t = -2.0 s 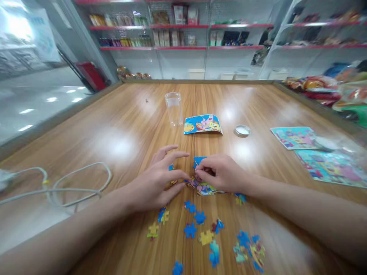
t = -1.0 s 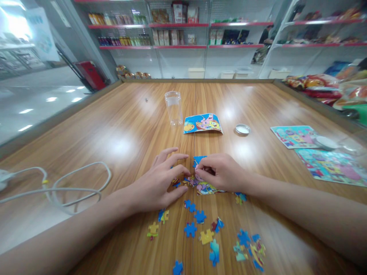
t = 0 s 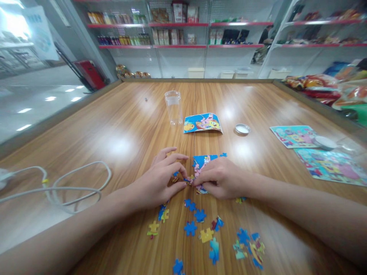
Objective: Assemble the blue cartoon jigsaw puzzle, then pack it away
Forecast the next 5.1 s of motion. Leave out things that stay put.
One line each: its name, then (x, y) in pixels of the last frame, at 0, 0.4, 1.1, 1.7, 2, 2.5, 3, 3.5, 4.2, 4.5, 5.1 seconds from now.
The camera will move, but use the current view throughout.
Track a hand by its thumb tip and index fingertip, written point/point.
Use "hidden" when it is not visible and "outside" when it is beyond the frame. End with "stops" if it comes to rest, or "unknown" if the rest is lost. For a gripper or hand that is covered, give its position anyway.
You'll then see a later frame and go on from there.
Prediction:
small blue, pink and yellow puzzle piece: (188, 181) (188, 181) (188, 181) (189, 181) (189, 183) (192, 187) (191, 188) (183, 183) (184, 179) (186, 180) (189, 181)
left hand: (184, 182)/(185, 179) (185, 182)/(186, 180) (184, 182)/(184, 180) (186, 182)/(188, 181) (187, 186)/(187, 183) (192, 192)/(193, 186) (189, 192)/(191, 190) (184, 189)/(178, 184) (180, 181)/(183, 178) (183, 181)/(183, 179) (187, 183)/(185, 179)

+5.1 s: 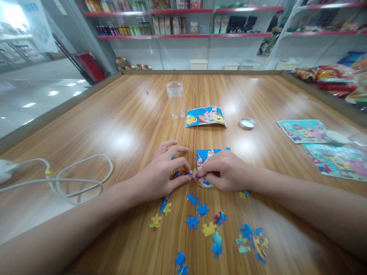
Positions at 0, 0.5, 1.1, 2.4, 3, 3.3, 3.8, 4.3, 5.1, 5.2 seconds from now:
left hand: (189, 177)/(187, 173) (186, 175)/(189, 175) (188, 175)/(185, 177) (185, 175)/(185, 174) (185, 175)/(185, 175) (185, 175)/(185, 176) (177, 169)/(186, 164) (179, 171)/(188, 161) (187, 175)/(190, 175) (188, 175)/(190, 175)
right hand: (208, 174)/(201, 180) (207, 175)/(199, 180) (207, 175)/(198, 180) (211, 176)/(203, 181) (210, 176)/(197, 175) (209, 177)/(199, 178) (213, 171)/(204, 170) (213, 171)/(200, 167) (210, 180)/(202, 182) (210, 180)/(202, 183)

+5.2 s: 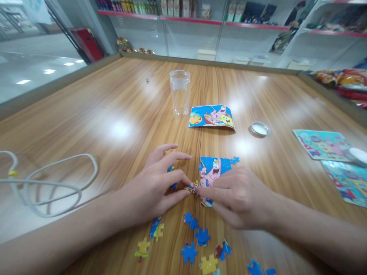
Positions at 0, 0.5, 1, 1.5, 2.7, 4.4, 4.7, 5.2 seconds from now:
small blue, pink and yellow puzzle piece: (191, 188) (191, 191) (199, 178) (198, 179) stops
left hand: (187, 188)/(189, 187) (188, 190)/(188, 189) (194, 174)/(197, 176) (181, 176)/(200, 183) (178, 177)/(196, 184) unknown
right hand: (213, 196)/(203, 197) (211, 196)/(206, 200) (212, 196)/(210, 201) (211, 196)/(208, 200) (214, 186)/(204, 183) (223, 164)/(216, 170) (223, 167)/(217, 173) (219, 170)/(216, 176)

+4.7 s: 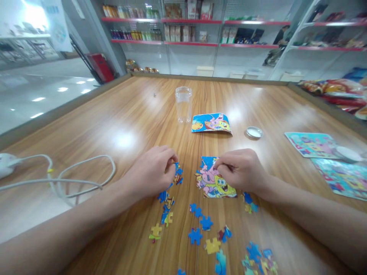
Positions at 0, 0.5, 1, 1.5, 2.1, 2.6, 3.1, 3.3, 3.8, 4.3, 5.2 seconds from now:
orange and brown puzzle piece: (178, 179) (181, 179) (186, 180) (188, 184) (195, 181) (199, 181) stops
red and blue puzzle piece: (224, 234) (224, 234) (224, 234) (224, 234) (224, 234) (224, 234) (224, 234) (224, 234) (224, 234) (213, 218) (208, 203)
left hand: (173, 164)/(177, 164) (183, 184)/(175, 185) (181, 182)/(188, 187) (186, 187)/(189, 186) (191, 185)/(192, 182) (186, 184)/(209, 174) (182, 182)/(201, 180) (185, 170)/(202, 164) (185, 174)/(169, 188) (186, 176)/(195, 179) (186, 197)/(208, 205)
right hand: (222, 165)/(218, 171) (219, 167)/(217, 174) (218, 169)/(216, 175) (217, 170)/(214, 177) (214, 176)/(206, 180) (214, 177)/(209, 183) (211, 175)/(207, 180) (212, 172)/(203, 168) (214, 225)/(222, 208) (216, 222)/(222, 216) (212, 166)/(223, 179)

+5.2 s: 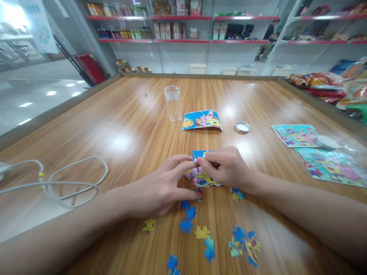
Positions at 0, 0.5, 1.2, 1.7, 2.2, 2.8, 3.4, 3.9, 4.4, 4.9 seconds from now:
red and blue puzzle piece: (199, 196) (187, 197) (183, 196) (181, 193) (185, 189) (182, 187) (183, 182) stops
left hand: (178, 192)/(199, 197) (184, 193)/(190, 195) (179, 194)/(181, 197) (178, 188)/(180, 188) (175, 182)/(181, 188) (181, 192)/(183, 181) (182, 185)/(181, 179) (169, 173)/(182, 179) (169, 174)/(186, 180) (169, 173)/(187, 180)

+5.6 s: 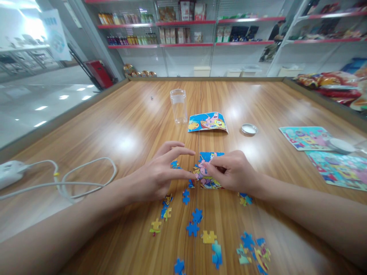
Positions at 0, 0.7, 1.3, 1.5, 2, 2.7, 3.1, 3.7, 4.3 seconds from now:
left hand: (167, 175)/(195, 179) (179, 163)/(180, 160) (184, 197)/(198, 180) (178, 189)/(195, 181) (181, 199)/(187, 197) (177, 179)/(195, 184) (193, 209)/(202, 199) (177, 155)/(172, 168) (162, 157)/(183, 158)
right hand: (207, 165)/(220, 176) (212, 158)/(230, 171) (210, 159)/(227, 171) (207, 164)/(222, 174) (207, 164)/(223, 175) (207, 163)/(221, 174) (207, 159)/(216, 172) (214, 146)/(217, 162) (220, 163)/(209, 164)

